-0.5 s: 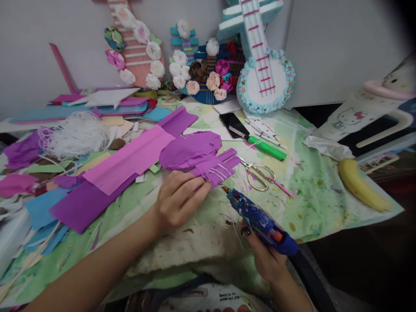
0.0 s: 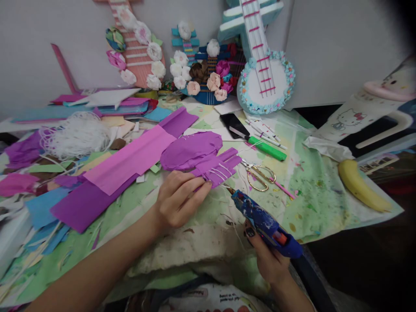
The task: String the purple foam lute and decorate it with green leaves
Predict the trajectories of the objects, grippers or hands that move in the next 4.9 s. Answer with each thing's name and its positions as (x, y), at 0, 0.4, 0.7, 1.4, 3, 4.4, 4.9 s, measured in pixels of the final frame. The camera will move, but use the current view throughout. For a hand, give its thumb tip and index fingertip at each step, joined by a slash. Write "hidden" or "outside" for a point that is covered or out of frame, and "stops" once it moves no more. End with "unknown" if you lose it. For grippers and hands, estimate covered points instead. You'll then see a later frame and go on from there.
blue hot glue gun: (266, 226) (288, 213) (310, 198) (298, 190) (302, 187) stops
length of white string: (236, 230) (248, 206) (249, 216) (253, 211) hidden (225, 198) (227, 200)
left hand: (203, 191)/(211, 188) (202, 188)/(208, 185) (206, 195)/(212, 194) (206, 197)/(212, 197) (204, 196)/(211, 197) (207, 199)/(207, 203) (207, 199)/(209, 202)
right hand: (248, 233)/(247, 232) (267, 219)/(268, 211) (286, 202)/(286, 196) (305, 183)/(285, 192) unknown

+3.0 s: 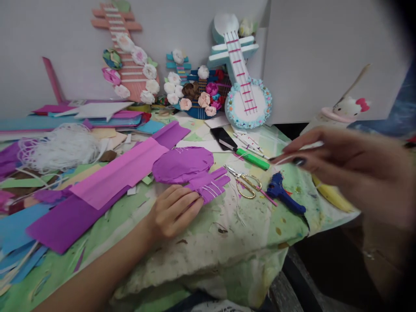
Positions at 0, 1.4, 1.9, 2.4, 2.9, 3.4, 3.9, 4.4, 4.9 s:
purple foam lute: (189, 170) (189, 172) (189, 173) (189, 171) (189, 170) (188, 170) (194, 156) (178, 167) (189, 200)
length of white string: hidden (218, 203) (219, 205) (223, 212) (220, 208) (215, 207) (202, 178) (191, 159) (193, 193)
left hand: (197, 204)/(203, 205) (200, 208)/(200, 211) (200, 207)/(201, 210) (200, 204)/(202, 208) (200, 204)/(201, 208) (198, 201)/(199, 207) (189, 175)/(187, 181) (161, 126)/(146, 127) (156, 137)/(137, 136)

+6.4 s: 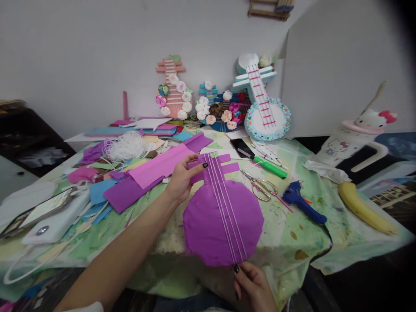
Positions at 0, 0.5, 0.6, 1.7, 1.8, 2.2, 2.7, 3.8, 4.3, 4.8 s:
purple foam lute: (222, 212) (222, 213) (222, 213) (222, 214) (223, 215) (224, 215) (223, 216) (226, 179) (218, 165) (217, 164)
length of white string: (221, 215) (221, 217) (221, 217) (220, 218) (220, 219) (220, 219) (224, 222) (226, 198) (221, 181) (220, 184)
left hand: (208, 165)/(202, 157) (210, 168)/(202, 160) (210, 168)/(202, 160) (210, 168)/(204, 160) (211, 169)/(206, 162) (212, 169)/(210, 165) (208, 164)/(203, 165) (208, 181)/(205, 181) (203, 165)/(201, 167) (193, 165)/(191, 164)
right hand: (234, 267)/(233, 281) (231, 273)/(223, 280) (232, 274)/(223, 280) (231, 271)/(233, 295) (230, 270)/(233, 296) (231, 271)/(234, 297) (232, 264)/(231, 291) (223, 229)/(214, 220) (222, 198)/(215, 191) (218, 197)/(218, 205)

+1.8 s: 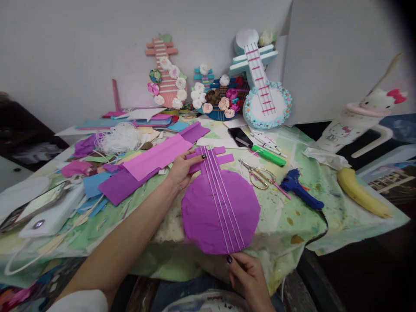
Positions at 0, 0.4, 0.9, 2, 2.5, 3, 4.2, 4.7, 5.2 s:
purple foam lute: (220, 204) (220, 204) (220, 204) (222, 168) (214, 155) stops
blue hot glue gun: (298, 190) (298, 190) (298, 190) (298, 190) (298, 190) (298, 190) (298, 190) (297, 187) (290, 182)
length of white string: (217, 207) (217, 207) (221, 210) (222, 187) (217, 170) (217, 173) (214, 169) stops
left hand: (206, 158)/(202, 151) (208, 158)/(205, 155) (203, 153)/(199, 154) (203, 171)/(201, 171) (199, 154)/(197, 156) (189, 155)/(187, 154) (216, 178)/(216, 184) stops
right hand: (227, 255)/(230, 278) (228, 255)/(231, 278) (229, 250)/(228, 273) (218, 217)/(210, 208) (217, 187)/(211, 180) (215, 186)/(215, 195) (242, 181)/(237, 185) (294, 193)/(304, 187) (292, 197)/(291, 184)

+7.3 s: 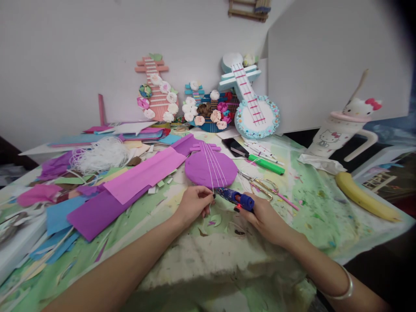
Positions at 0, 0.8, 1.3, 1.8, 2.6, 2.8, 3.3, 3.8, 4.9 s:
blue hot glue gun: (236, 199) (257, 208) (298, 191) (305, 194) (312, 204) stops
left hand: (215, 195)/(215, 199) (215, 197)/(215, 197) (216, 198)/(217, 199) (216, 198)/(217, 198) (214, 198)/(216, 201) (214, 199)/(216, 200) (213, 194)/(214, 200) (211, 189)/(210, 192) (199, 174)/(202, 176)
right hand: (238, 207)/(240, 210) (260, 219)/(256, 212) (298, 206)/(301, 198) (310, 204)/(311, 196) (234, 181)/(225, 171) (231, 182)/(225, 173) (230, 182)/(226, 173) (231, 183)/(226, 175) (231, 184)/(224, 177)

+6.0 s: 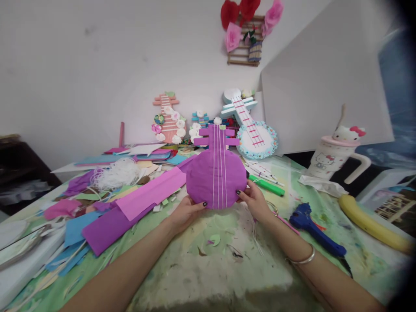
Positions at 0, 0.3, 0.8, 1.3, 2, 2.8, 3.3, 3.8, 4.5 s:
purple foam lute: (216, 172) (217, 173) (216, 173) (219, 170) (219, 169) (215, 172) (212, 176) (223, 192) (226, 218)
length of white string: (213, 175) (214, 176) (213, 176) (217, 173) (216, 174) (213, 176) (217, 183) (211, 199) (226, 234)
left hand: (208, 203)/(210, 193) (208, 204)/(207, 191) (208, 205)/(206, 190) (210, 208)/(209, 200) (211, 207)/(209, 201) (209, 204)/(205, 191) (211, 201)/(209, 197) (218, 197)/(215, 196) (225, 219)/(226, 220)
right hand: (237, 192)/(238, 183) (238, 192)/(238, 185) (236, 193)/(238, 183) (237, 189)/(239, 181) (237, 189)/(239, 181) (235, 192)/(235, 182) (225, 211)/(220, 193) (198, 223)/(199, 214) (314, 248)/(309, 235)

